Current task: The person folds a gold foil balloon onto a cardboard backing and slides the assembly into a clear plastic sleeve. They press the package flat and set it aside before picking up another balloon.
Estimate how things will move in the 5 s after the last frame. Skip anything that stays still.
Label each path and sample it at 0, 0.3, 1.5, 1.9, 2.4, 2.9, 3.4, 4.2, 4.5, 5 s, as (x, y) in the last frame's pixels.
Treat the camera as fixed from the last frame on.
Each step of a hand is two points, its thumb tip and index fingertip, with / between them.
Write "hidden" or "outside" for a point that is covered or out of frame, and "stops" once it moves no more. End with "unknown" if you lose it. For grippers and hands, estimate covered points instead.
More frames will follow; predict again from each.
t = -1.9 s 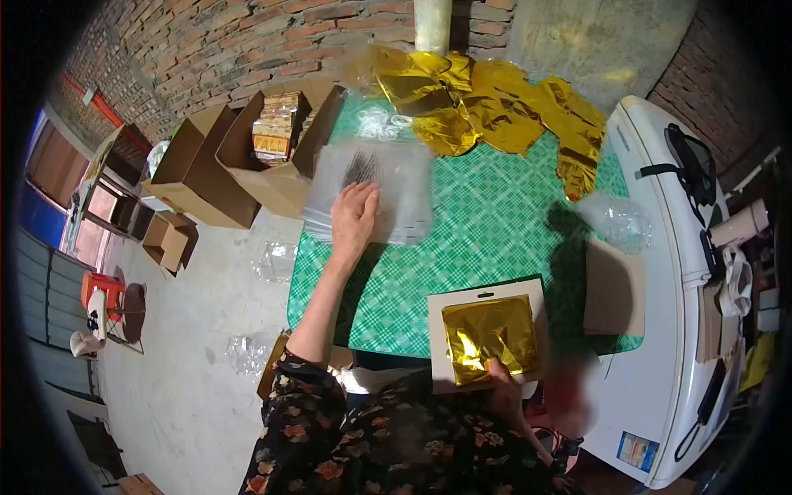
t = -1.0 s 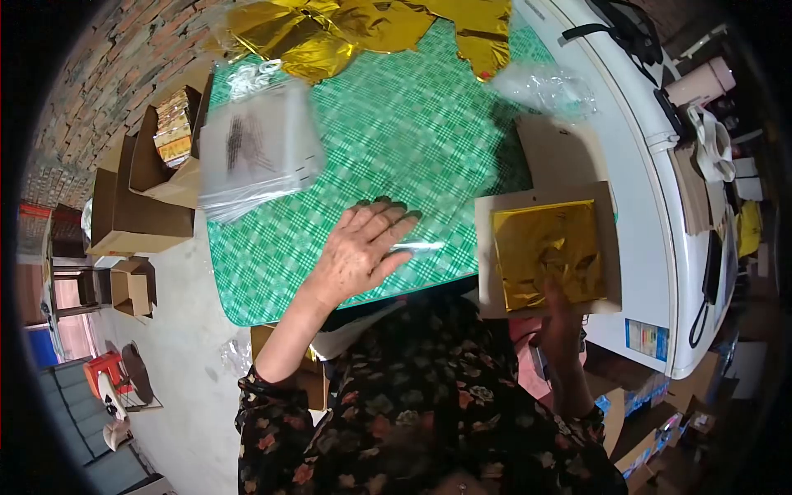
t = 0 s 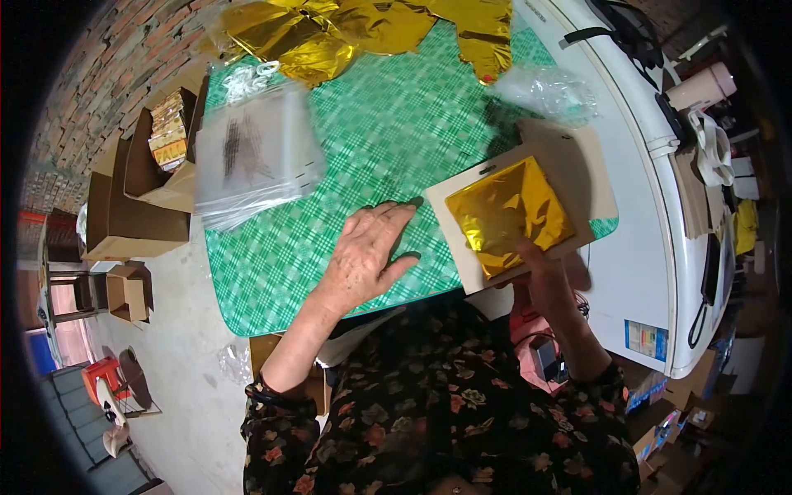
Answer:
folded gold foil balloon: (510, 215) (544, 210) (553, 218) (557, 221) (547, 215) (547, 208) (537, 217) (529, 235) (518, 250) (521, 240)
cardboard backing card: (509, 215) (546, 209) (555, 217) (560, 222) (550, 215) (550, 210) (536, 217) (532, 237) (523, 249) (522, 242)
clear plastic sleeve: (396, 173) (398, 173) (411, 155) (419, 159) (415, 159) (416, 157) (416, 156) (426, 155) stops
left hand: (409, 260)/(411, 209) (414, 261)/(414, 220) (429, 230)/(430, 226) (437, 252)/(440, 239) (439, 256)/(441, 242) (441, 258)/(442, 243) (454, 257)/(437, 211) (433, 239)/(433, 231) (433, 241)/(432, 234) (449, 267)/(440, 238)
right hand: (515, 239)/(510, 222) (548, 230)/(546, 209) (560, 242)/(556, 223) (565, 243)/(560, 232) (552, 238)/(550, 225) (555, 230)/(545, 217) (551, 235)/(537, 230) (538, 256)/(526, 250) (533, 271)/(519, 263) (537, 266)/(523, 256)

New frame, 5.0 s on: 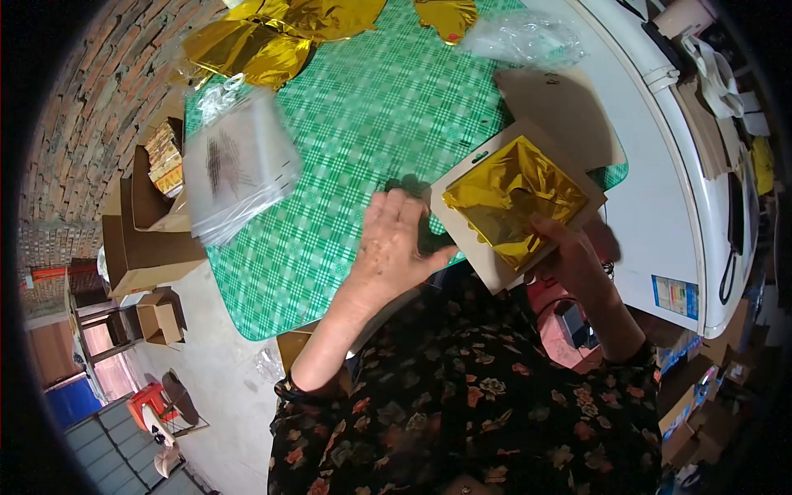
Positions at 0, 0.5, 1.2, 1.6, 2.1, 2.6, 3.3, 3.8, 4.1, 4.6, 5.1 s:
folded gold foil balloon: (515, 202) (521, 199) (494, 228) (493, 225) (498, 224) (490, 211) (489, 205) (483, 205) (482, 206) (468, 224) (448, 226)
cardboard backing card: (517, 204) (523, 199) (494, 229) (494, 228) (496, 225) (490, 213) (486, 207) (481, 207) (482, 209) (468, 225) (446, 225)
clear plastic sleeve: (394, 134) (395, 133) (398, 129) (399, 128) (401, 125) (400, 114) (402, 109) (401, 106) (402, 105) (397, 111) (378, 113)
left hand: (439, 243)/(423, 214) (423, 225)/(420, 217) (421, 219)/(419, 213) (429, 207)/(420, 206) (433, 202)/(427, 199) (424, 187)/(418, 181) (428, 182)/(422, 174) (428, 178)/(421, 166) (432, 183)/(427, 169) (435, 204)/(432, 189) (423, 199)/(414, 187)
right hand: (536, 229)/(521, 219) (533, 225)/(524, 218) (514, 240)/(504, 232) (515, 235)/(504, 222) (519, 231)/(507, 214) (512, 219)/(506, 217) (514, 212)/(506, 208) (506, 213)/(499, 212) (505, 213)/(496, 208) (482, 241)/(474, 213) (454, 247)/(448, 215)

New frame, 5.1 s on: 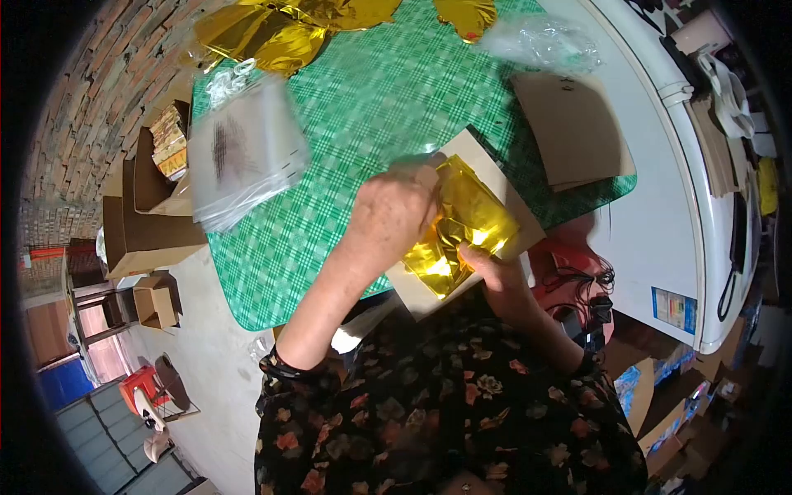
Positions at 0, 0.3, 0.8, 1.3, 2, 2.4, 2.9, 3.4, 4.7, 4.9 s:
folded gold foil balloon: (457, 225) (448, 238) (435, 231) (420, 277) (432, 305) (433, 308) (422, 299) (420, 289) (423, 292) (425, 295)
cardboard backing card: (455, 224) (445, 237) (433, 232) (414, 278) (427, 302) (426, 306) (426, 299) stops
clear plastic sleeve: (395, 106) (383, 113) (376, 184) stops
left hand: (434, 197)/(426, 183) (420, 212)/(413, 202) (333, 235)/(320, 212) (355, 285)/(356, 257) (368, 304)/(361, 270) (369, 309)/(376, 302) (371, 306)/(381, 302) (371, 306)/(383, 300) (373, 318)/(382, 304) (374, 316)/(383, 305)
right hand: (462, 247)/(457, 215) (455, 262)/(449, 236) (452, 266)/(442, 246) (474, 308)/(463, 292) (491, 271)/(479, 282) (490, 277)/(474, 288) (447, 336)/(451, 291) (420, 349)/(412, 308) (484, 280)/(472, 288) (482, 281)/(473, 290)

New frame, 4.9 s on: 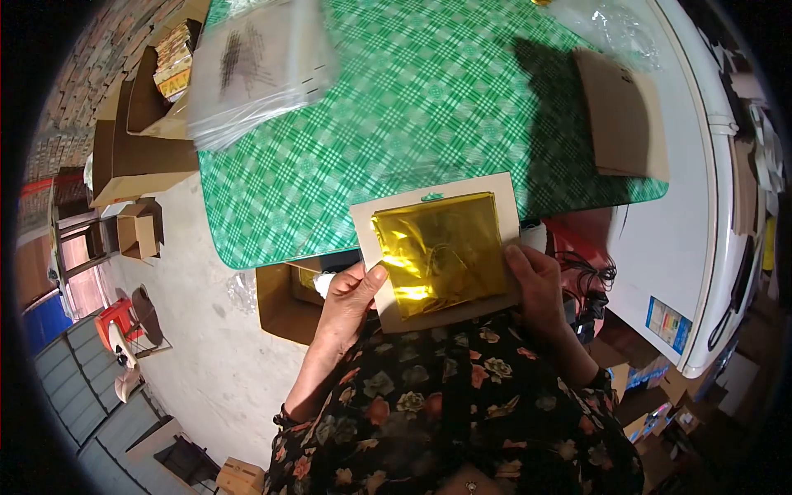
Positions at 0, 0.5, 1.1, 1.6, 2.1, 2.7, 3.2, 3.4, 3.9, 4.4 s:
folded gold foil balloon: (442, 254) (438, 239) (448, 187) (453, 151) (448, 130) (450, 129) (449, 125) (450, 124) (448, 123) (453, 143)
cardboard backing card: (439, 254) (436, 240) (445, 186) (453, 155) (447, 145) stops
left hand: (380, 269)/(391, 256) (367, 257)/(383, 246) (362, 201)/(376, 199) (446, 210)/(462, 144) (429, 166)/(450, 119) (432, 151)/(449, 113) (434, 160)/(453, 119) (441, 175)/(453, 124) (422, 161)/(437, 126) (420, 165)/(427, 96)
right hand: (507, 249)/(492, 257) (511, 243)/(494, 246) (525, 198)/(534, 223) (522, 151)/(528, 186) (511, 155)/(524, 166) (468, 209)/(469, 173) (468, 192)/(468, 178) (479, 164)/(486, 161) (490, 187)/(492, 168) (471, 226)/(473, 211)

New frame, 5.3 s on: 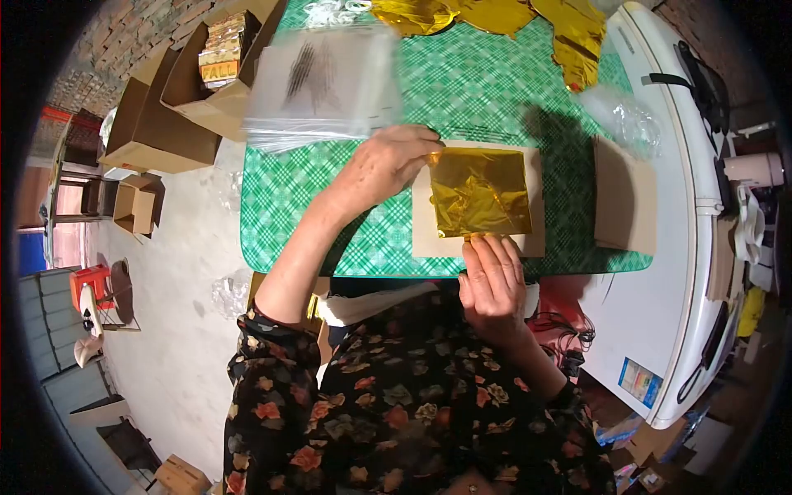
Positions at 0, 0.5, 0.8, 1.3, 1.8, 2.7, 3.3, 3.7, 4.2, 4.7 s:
folded gold foil balloon: (480, 192) (481, 183) (481, 181) (484, 179) (487, 180) (486, 177) (484, 174) (484, 183) stops
left hand: (422, 163)/(439, 148) (426, 163)/(442, 150) (419, 178)/(440, 151) (441, 184)/(455, 159) (438, 181)/(453, 159) (437, 180)/(451, 160) (438, 181)/(442, 160) (430, 182)/(452, 161) stops
right hand: (465, 275)/(469, 247) (459, 250)/(462, 207) (464, 222)/(452, 191) (448, 220)/(446, 194) (460, 225)/(453, 199) (453, 226)/(443, 197) (447, 214)/(439, 186) (473, 245)/(469, 214) (489, 235)/(485, 217) (489, 236)/(486, 220)

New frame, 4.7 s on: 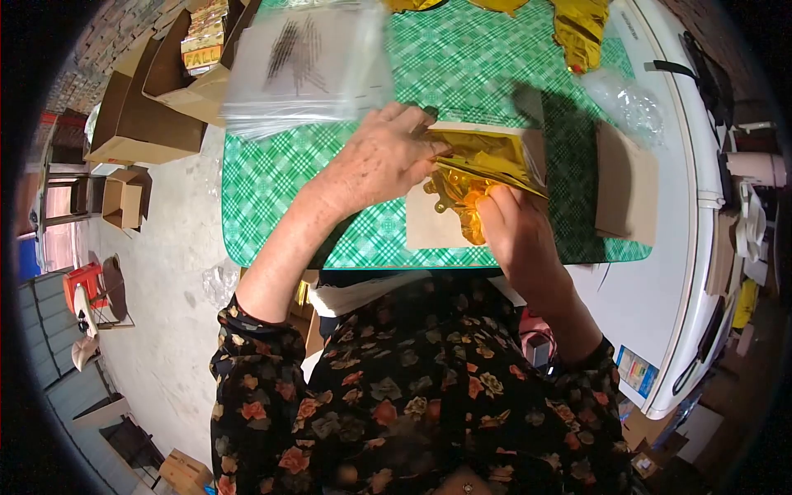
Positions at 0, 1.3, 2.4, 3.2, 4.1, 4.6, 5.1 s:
left hand: (426, 169)/(445, 147) (432, 170)/(447, 146) (430, 196)/(440, 149) (439, 171)/(436, 152) (438, 170)/(430, 154) (439, 181)/(437, 150) (433, 169)/(425, 157)
right hand: (486, 224)/(483, 207) (474, 226)/(473, 219) (477, 197)/(484, 190) (481, 185)/(476, 171) (476, 202)/(482, 200) (481, 189)/(481, 182) (480, 186)/(479, 158)

